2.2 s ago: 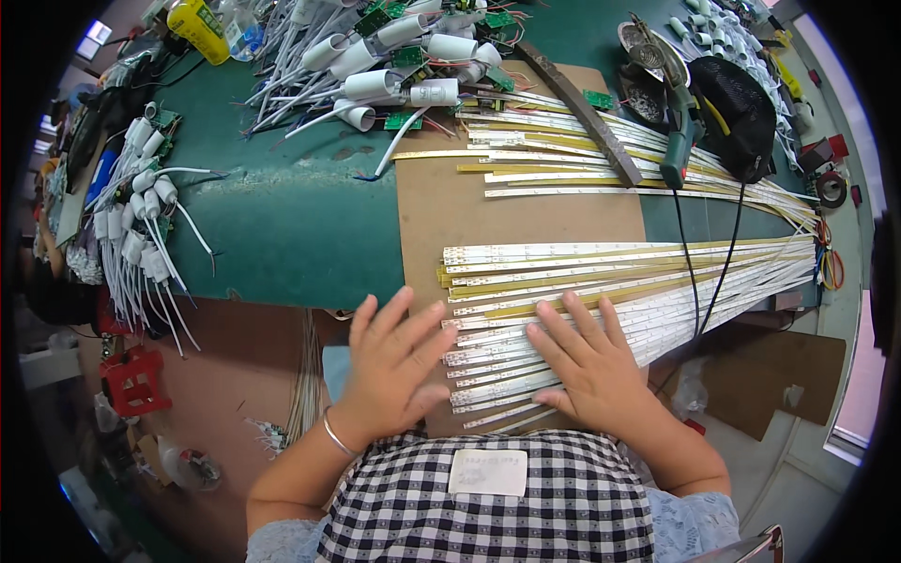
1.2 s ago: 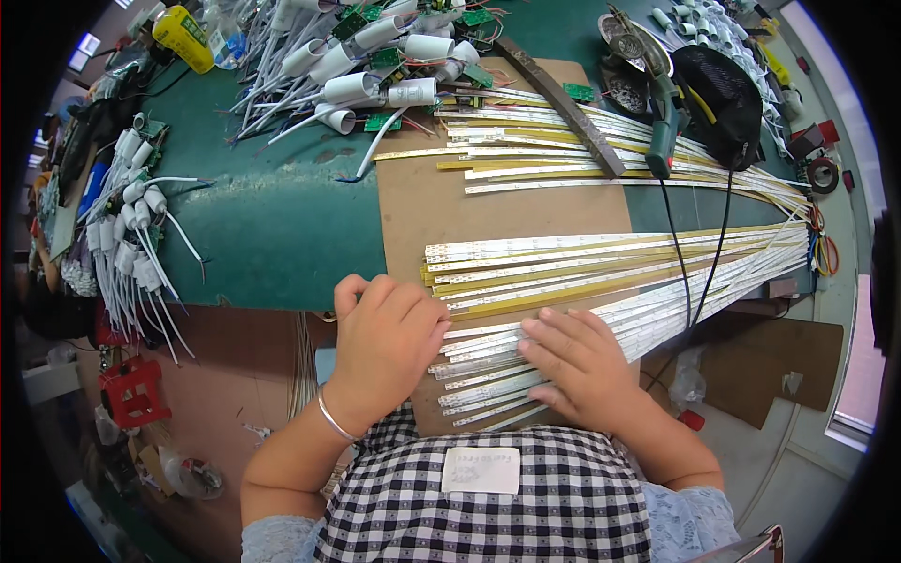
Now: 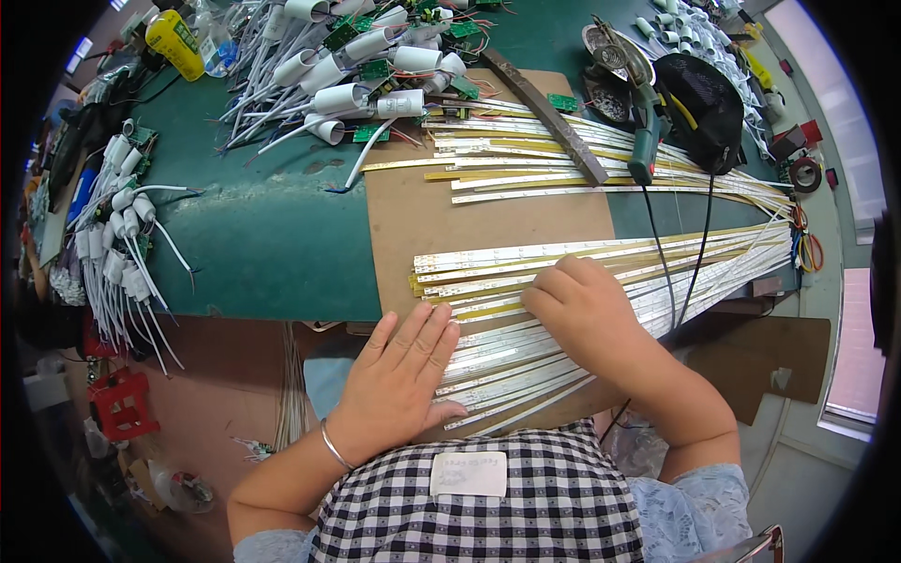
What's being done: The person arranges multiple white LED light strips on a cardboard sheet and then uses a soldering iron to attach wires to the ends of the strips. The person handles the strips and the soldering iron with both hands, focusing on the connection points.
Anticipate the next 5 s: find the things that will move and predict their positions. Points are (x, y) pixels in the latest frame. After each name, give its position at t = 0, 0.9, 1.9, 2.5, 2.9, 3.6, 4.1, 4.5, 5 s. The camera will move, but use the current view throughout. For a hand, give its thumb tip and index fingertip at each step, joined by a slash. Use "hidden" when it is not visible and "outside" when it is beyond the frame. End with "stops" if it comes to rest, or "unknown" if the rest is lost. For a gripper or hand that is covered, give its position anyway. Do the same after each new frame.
right hand: (542, 313)/(537, 303) (527, 323)/(515, 311) (528, 296)/(510, 276) (531, 289)/(516, 270) (531, 282)/(519, 271) (530, 312)/(523, 281) (514, 332)/(513, 252) (525, 323)/(534, 237) (550, 306)/(564, 238)

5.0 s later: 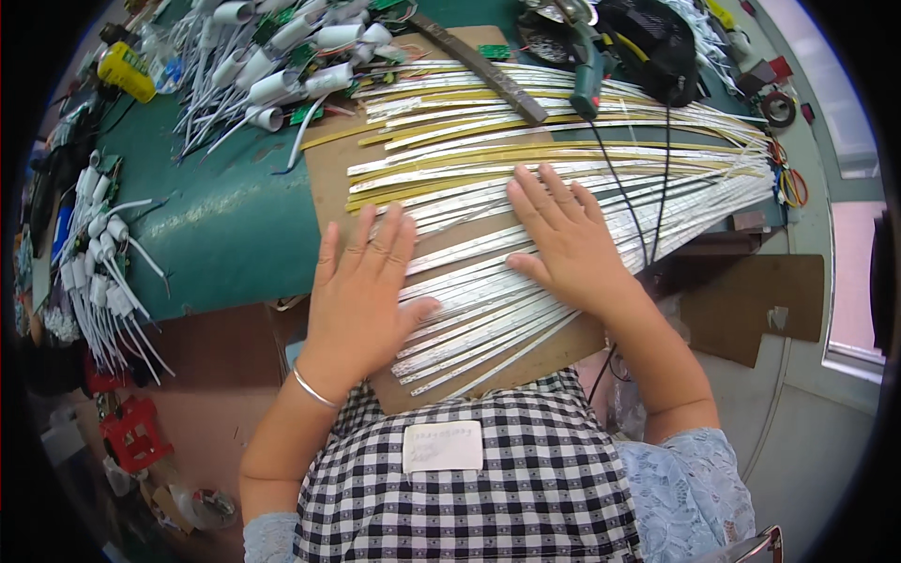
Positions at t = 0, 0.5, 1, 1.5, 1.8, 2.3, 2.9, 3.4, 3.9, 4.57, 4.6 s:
bunch of white and yellow LED strips: (566, 231) (582, 227) (585, 208) (593, 197) (589, 203) (583, 206) (554, 203) (565, 224) (562, 232) stops
left hand: (434, 303)/(408, 221) (420, 302)/(394, 215) (434, 284)/(405, 196) (428, 286)/(401, 198) (421, 286)/(401, 197) (439, 288)/(402, 194) unknown
right hand: (509, 255)/(514, 184) (517, 247)/(526, 180) (604, 190)/(617, 152) (676, 168)/(672, 155) (680, 154)/(674, 144) (691, 168)/(709, 165) (716, 161)/(714, 151) (705, 164)/(707, 151) (544, 224)/(537, 146) (535, 290)/(531, 207) (534, 286)/(530, 204)

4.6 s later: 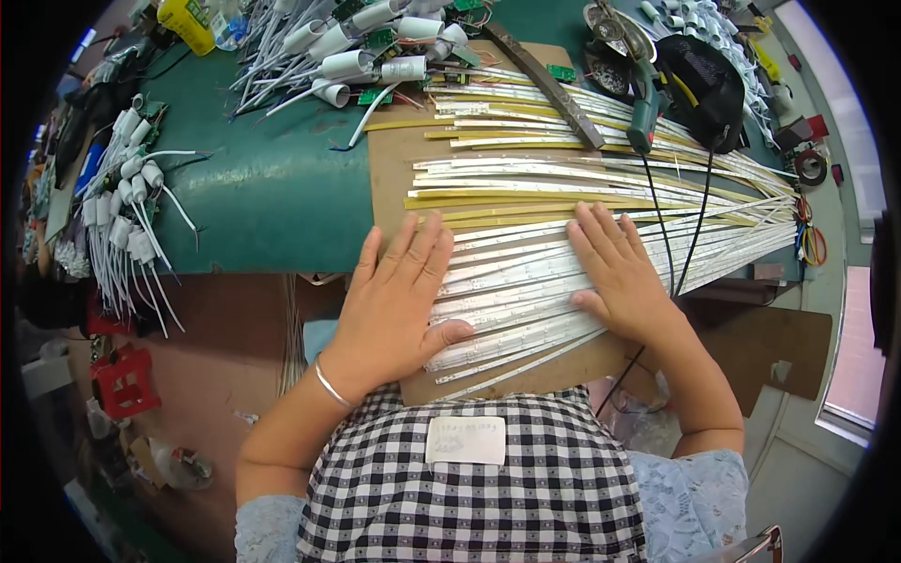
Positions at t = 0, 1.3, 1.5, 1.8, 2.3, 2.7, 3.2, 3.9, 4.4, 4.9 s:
bunch of white and yellow LED strips: (597, 253) (594, 256) (593, 257) (592, 261) (600, 257) (600, 248) (605, 257) (612, 243) stops
left hand: (473, 331)/(442, 237) (435, 246)/(431, 220) (435, 245)/(429, 222) (439, 244)/(431, 228) (437, 235)/(431, 237) (431, 274)/(441, 241) (477, 319)/(460, 225) (475, 313)/(455, 223) (472, 311)/(463, 226) (470, 311)/(463, 234)
right hand: (564, 301)/(572, 223) (549, 237)/(551, 215) (549, 234)/(551, 212) (550, 233)/(548, 217) (547, 230)/(523, 205) (523, 298)/(528, 223) (573, 262)/(589, 183) (729, 215)/(730, 204) (719, 221)/(722, 219) (735, 223)/(735, 221)

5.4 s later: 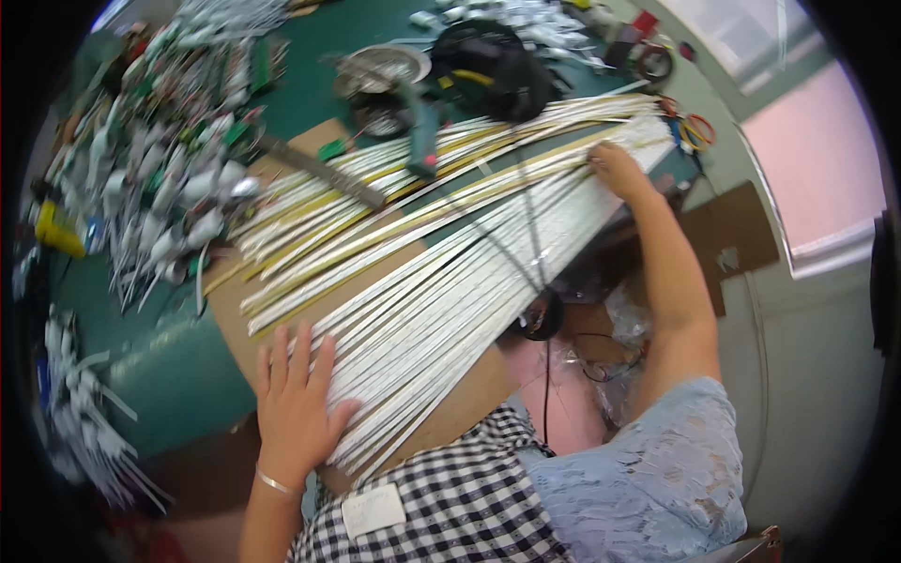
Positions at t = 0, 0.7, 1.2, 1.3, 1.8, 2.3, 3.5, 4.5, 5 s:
bunch of white and yellow LED strips: (462, 265) (464, 289) stops
left hand: (357, 402)/(324, 339) (372, 398)/(343, 334) (366, 400)/(336, 336) (361, 403)/(332, 338) (353, 402)/(321, 337) stops
right hand: (594, 166)/(590, 162) (607, 164)/(604, 160) (605, 176)/(600, 171) (602, 175)/(598, 171) (596, 168)/(596, 168) (618, 146)/(617, 143) (589, 175)/(586, 166) (592, 169)/(594, 168) (596, 153)/(595, 138)

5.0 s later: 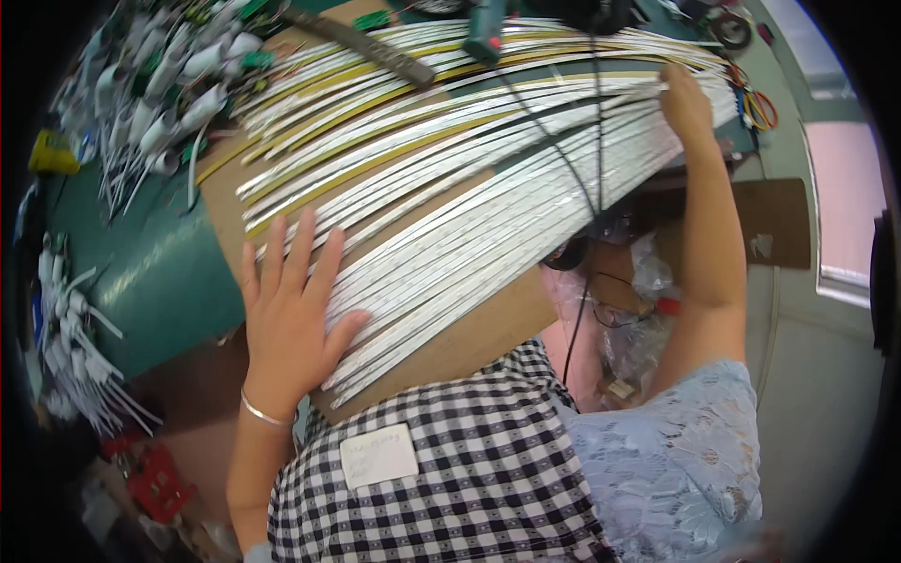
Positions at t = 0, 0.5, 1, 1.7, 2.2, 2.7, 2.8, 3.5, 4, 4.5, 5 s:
bunch of white and yellow LED strips: (496, 194) (498, 191) (473, 204) (474, 210) (468, 210) (467, 209) (467, 211) (469, 204) (473, 202) (475, 200) (463, 205)
left hand: (364, 309)/(329, 231) (371, 312)/(335, 229) (302, 339)/(247, 236) (262, 362)/(244, 269) (361, 352)/(327, 283) (347, 338)/(318, 272) (346, 333)/(317, 268) (349, 319)/(301, 247) (364, 321)/(313, 245) (368, 320)/(315, 244) (343, 314)/(285, 229)
right hand: (661, 86)/(662, 70) (656, 89)/(661, 85) (632, 89)/(631, 48) (425, 269)/(402, 207) (449, 222)/(437, 215) (444, 205)/(434, 201) (439, 201)/(435, 194) (414, 284)/(392, 200) (393, 182)/(388, 169) (400, 185)/(393, 175) (389, 257)/(361, 188)

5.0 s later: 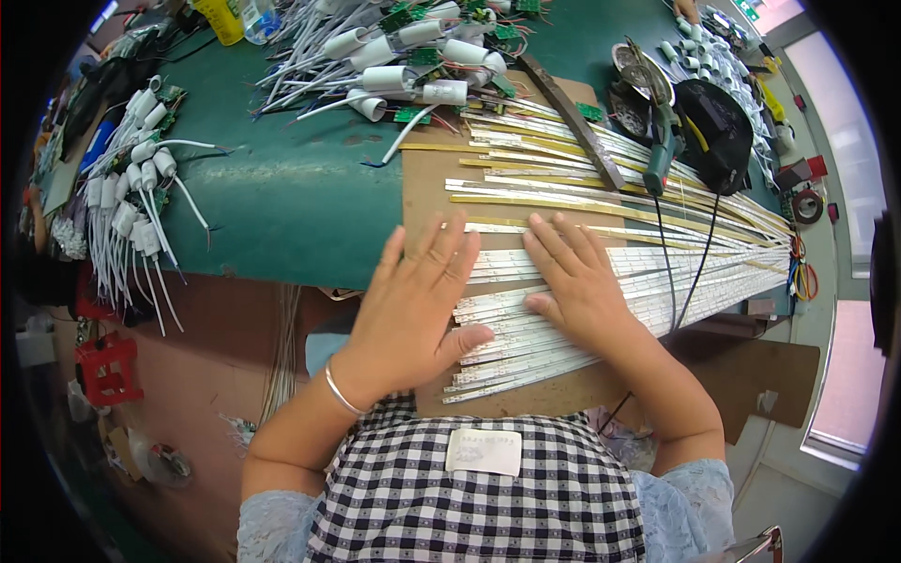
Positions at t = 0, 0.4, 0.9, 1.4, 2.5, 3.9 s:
left hand: (485, 328)/(473, 236) (467, 300)/(458, 222) (477, 298)/(465, 222) (480, 301)/(466, 223) (477, 301)/(469, 225) (473, 297)/(460, 217)
right hand: (525, 300)/(530, 236) (559, 244)/(556, 233) (568, 247)/(561, 235) (578, 221)/(573, 217) (572, 229)/(576, 222) (556, 280)/(570, 218)

